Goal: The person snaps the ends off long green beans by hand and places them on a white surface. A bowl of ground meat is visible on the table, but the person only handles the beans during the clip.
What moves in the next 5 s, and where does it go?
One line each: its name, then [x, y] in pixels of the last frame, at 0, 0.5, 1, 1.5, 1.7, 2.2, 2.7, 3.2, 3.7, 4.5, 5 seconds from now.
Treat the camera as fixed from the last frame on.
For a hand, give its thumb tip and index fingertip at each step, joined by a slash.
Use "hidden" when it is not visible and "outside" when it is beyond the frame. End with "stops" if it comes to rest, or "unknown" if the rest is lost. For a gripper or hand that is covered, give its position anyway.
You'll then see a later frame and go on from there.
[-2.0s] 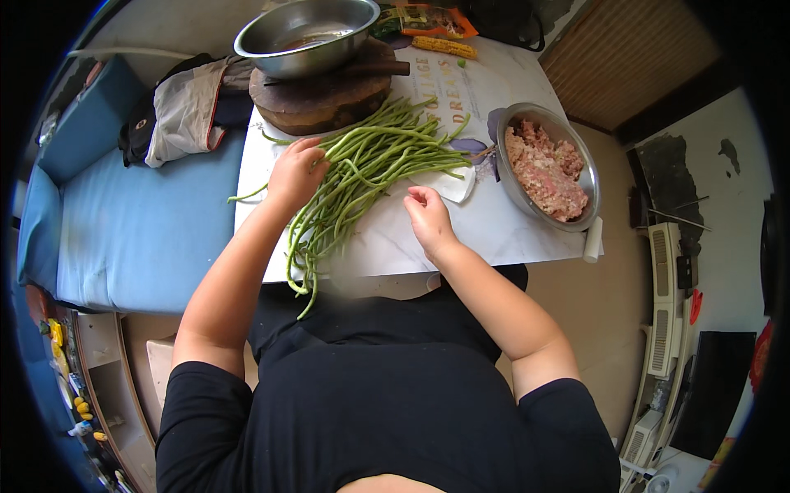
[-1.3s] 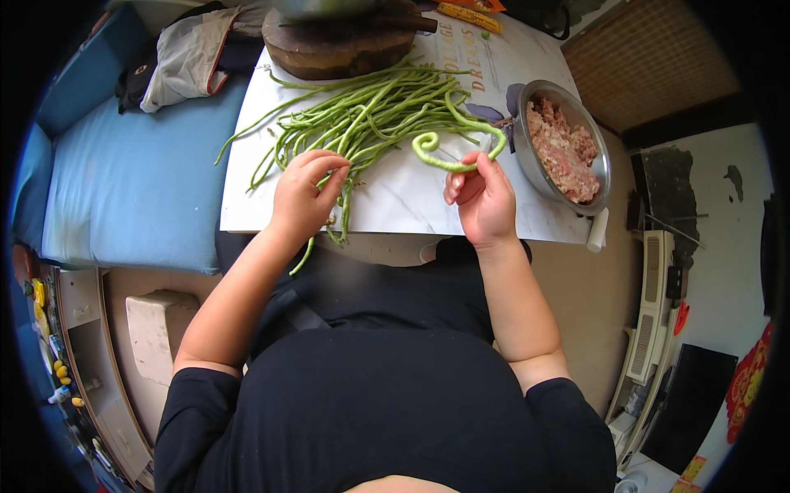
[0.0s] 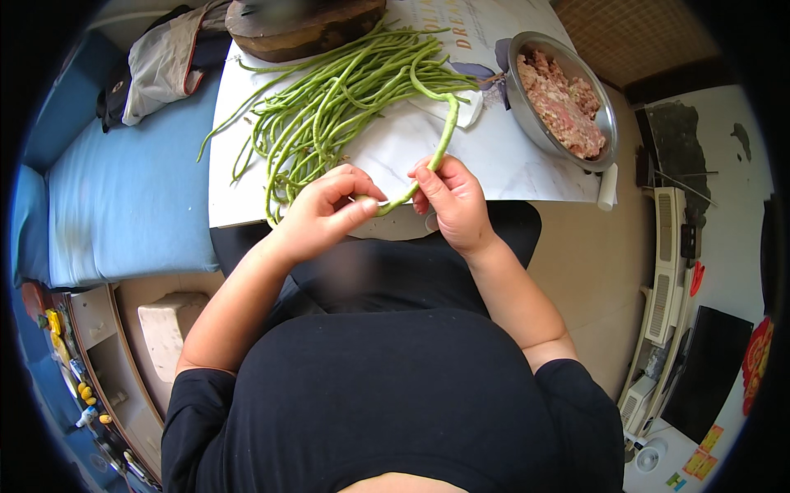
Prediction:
thick pale long green bean: [441, 150] [468, 157] [463, 176] [435, 240] [447, 233] [452, 214] [473, 193] [467, 226] [452, 216] [534, 180] [500, 139]
short green bean piece: hidden hidden hidden hidden hidden hidden hidden hidden [359, 243] [302, 153] [299, 140]
left hand: [372, 204]/[380, 198] [364, 209]/[360, 208] [297, 154]/[308, 148] [369, 141]/[368, 153] [374, 146]/[373, 152] [385, 162]/[384, 166] [368, 190]/[371, 186] [414, 222]/[409, 233] [359, 184]/[391, 209] [334, 147]/[315, 155] [325, 130]/[320, 136]
right hand: [423, 172]/[413, 175] [453, 162]/[442, 177] [446, 205]/[471, 220] [460, 294]/[487, 291] [466, 306]/[475, 294] [465, 209]/[448, 231] [482, 214]/[477, 198] [456, 235]/[447, 216] [454, 190]/[428, 226] [577, 121]/[562, 106] [436, 148]/[433, 137]

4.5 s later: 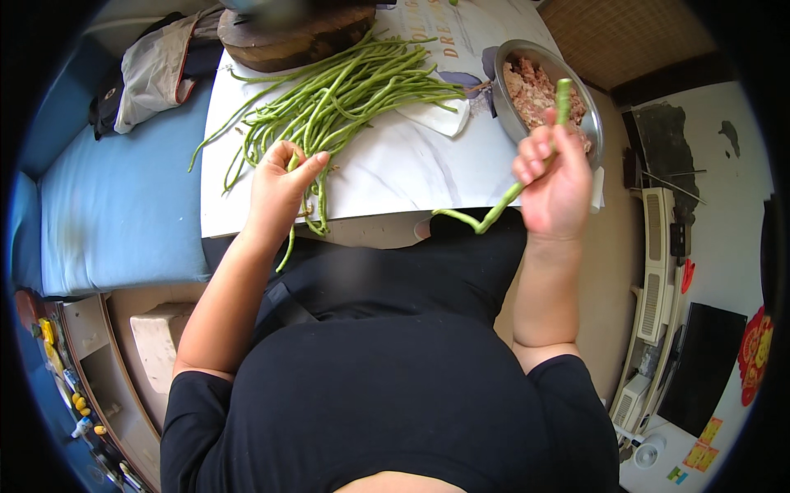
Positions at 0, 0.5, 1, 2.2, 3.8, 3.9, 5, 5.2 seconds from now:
thick pale long green bean: [520, 186] [486, 147] [482, 156] stops
long green bean: hidden [330, 128] [433, 131] [417, 153] [466, 138] stops
long green bean: hidden hidden hidden hidden [392, 127] [390, 124] [436, 195] [488, 171]
short green bean piece: [293, 164] [289, 150] [361, 225] [279, 162] hidden hidden hidden [280, 154]
left hand: [324, 158]/[305, 166] [314, 141]/[309, 147] [395, 235]/[386, 232] [307, 141]/[321, 134] [369, 156]/[358, 153] [376, 172]/[367, 168] [331, 150]/[313, 156] [318, 132]/[326, 159]
right hand: [561, 127]/[547, 113] [423, 156]/[420, 146] [442, 126]/[417, 116] [452, 189]/[430, 188] [435, 157]/[417, 156] [431, 154]/[409, 153] [467, 206]/[446, 189] [495, 153]/[479, 140]

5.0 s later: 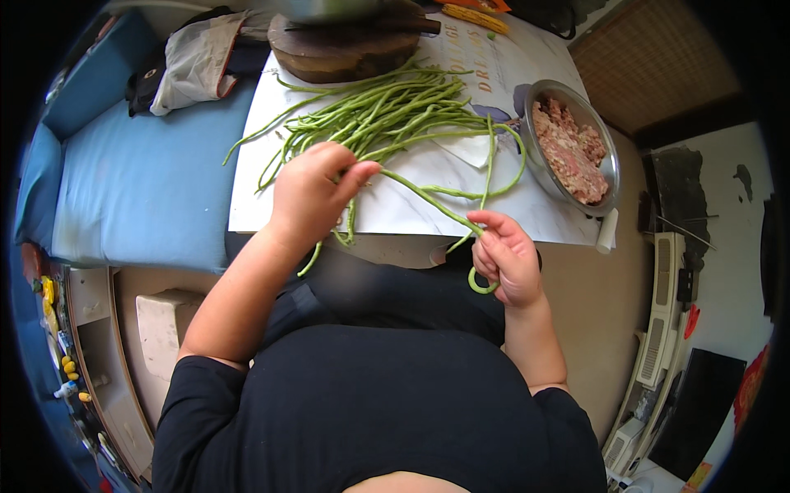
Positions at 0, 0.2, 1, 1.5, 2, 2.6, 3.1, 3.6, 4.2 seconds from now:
long green bean: [462, 221] [510, 203] [513, 193] [513, 196] [523, 177] hidden hidden hidden hidden
long green bean: hidden hidden hidden hidden [424, 138] [452, 132] [470, 184] [426, 217] [419, 206]
short green bean piece: hidden [323, 164] [394, 269] hidden hidden hidden hidden [321, 145] [338, 204]
left hand: [371, 168]/[353, 171] [362, 149]/[365, 175] [429, 226]/[441, 231] [400, 238]/[418, 240] [375, 170]/[371, 168] [390, 163]/[379, 159] [375, 153]/[380, 159] [361, 132]/[355, 153] [313, 112]/[310, 151]
right hand: [488, 234]/[470, 217] [517, 188]/[505, 174] [519, 154]/[518, 143] [521, 178]/[512, 163] [530, 181]/[522, 169] [477, 180]/[476, 169] [473, 189]/[443, 183] [436, 231]/[412, 227] [425, 215]/[410, 215]

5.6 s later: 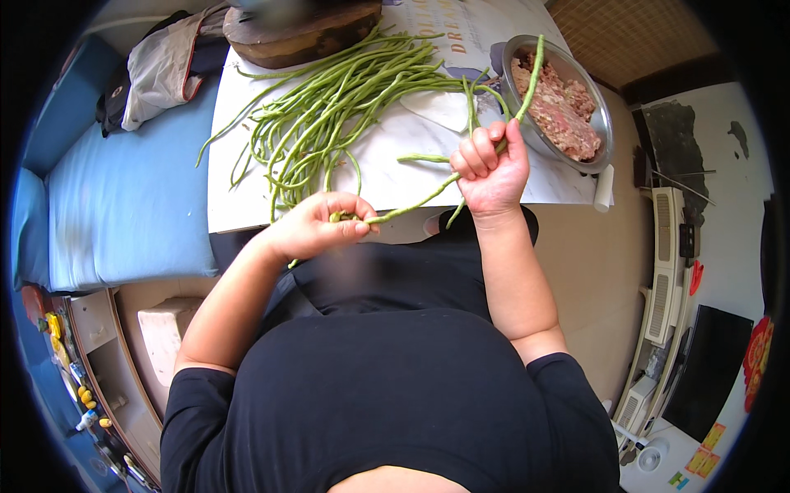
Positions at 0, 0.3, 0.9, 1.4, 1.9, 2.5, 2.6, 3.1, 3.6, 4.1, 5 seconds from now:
long green bean: [481, 158] [480, 171] [497, 151] stops
long green bean: hidden hidden hidden [372, 124] [413, 173] [430, 170] [438, 176] [434, 203] [439, 208] [409, 224] [424, 173]
short green bean piece: [336, 218] [348, 218] [328, 183] [309, 151] [358, 230] [309, 192] [297, 179] [287, 178] [291, 204] [284, 183] [273, 145]
left hand: [366, 227]/[371, 229] [369, 226]/[383, 228] [323, 154]/[314, 149] [351, 149]/[347, 155] [397, 242]/[396, 249] [345, 191]/[360, 185] [335, 169]/[346, 167] [331, 175]/[332, 165] [325, 206]/[340, 195] [305, 162]/[308, 151] [310, 125]/[317, 129]
right hand: [516, 121]/[500, 141] [500, 130]/[483, 136] [482, 138]/[502, 123] [423, 149]/[412, 149] [408, 144]/[398, 152] [445, 180]/[422, 176] [462, 202]/[438, 197] [480, 239]/[456, 230] [480, 237]/[458, 229] [427, 241]/[406, 231] [463, 205]/[441, 204]

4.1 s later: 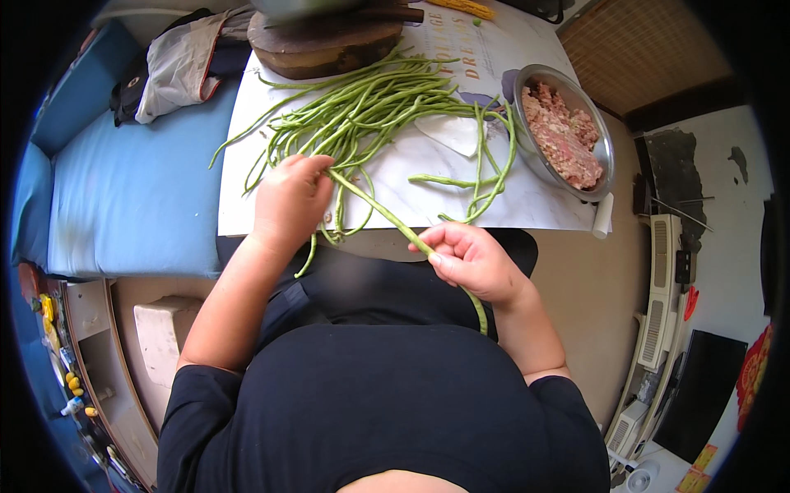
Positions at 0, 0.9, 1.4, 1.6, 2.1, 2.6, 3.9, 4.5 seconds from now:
long green bean: [420, 243] [438, 196] [420, 230] [412, 241] [506, 160] hidden hidden hidden
long green bean: hidden hidden hidden hidden hidden [403, 115] [435, 73] [459, 121]
short green bean piece: [304, 193] [296, 156] [349, 198] [355, 212] [332, 216] [319, 211] [321, 228] [324, 252]
left hand: [324, 176]/[327, 165] [334, 141]/[339, 145] [393, 196]/[381, 200] [406, 213]/[393, 217] [369, 210]/[365, 219] [352, 202]/[350, 210] [328, 195]/[334, 205] [339, 204]/[349, 211]
right hand: [436, 260]/[416, 250] [472, 228]/[451, 226] [411, 226]/[400, 238] [411, 218]/[399, 239] [509, 98]/[506, 98] [418, 96]/[415, 107] [517, 9]/[499, 36] [564, 46]/[537, 81]

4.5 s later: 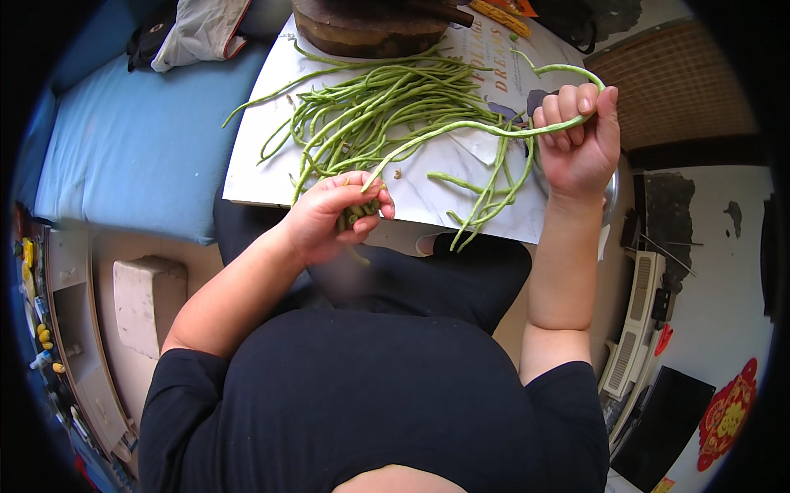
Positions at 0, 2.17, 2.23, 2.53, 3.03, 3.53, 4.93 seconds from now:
long green bean: [512, 133] [551, 141] [551, 141] [546, 139] [589, 224] [561, 243] [552, 235]
short green bean piece: [346, 234] [365, 211] [365, 211] [374, 202] [369, 201] hidden hidden
left hand: [371, 187]/[378, 196] [401, 161]/[413, 182] [401, 161]/[415, 182] [411, 174]/[418, 184] [389, 147]/[394, 153] [388, 181]/[388, 171] outside
right hand: [617, 91]/[588, 115] [642, 120]/[611, 132] [640, 120]/[609, 131] [634, 120]/[604, 133] [693, 247]/[656, 247] [637, 221]/[606, 239] [602, 216]/[580, 231]

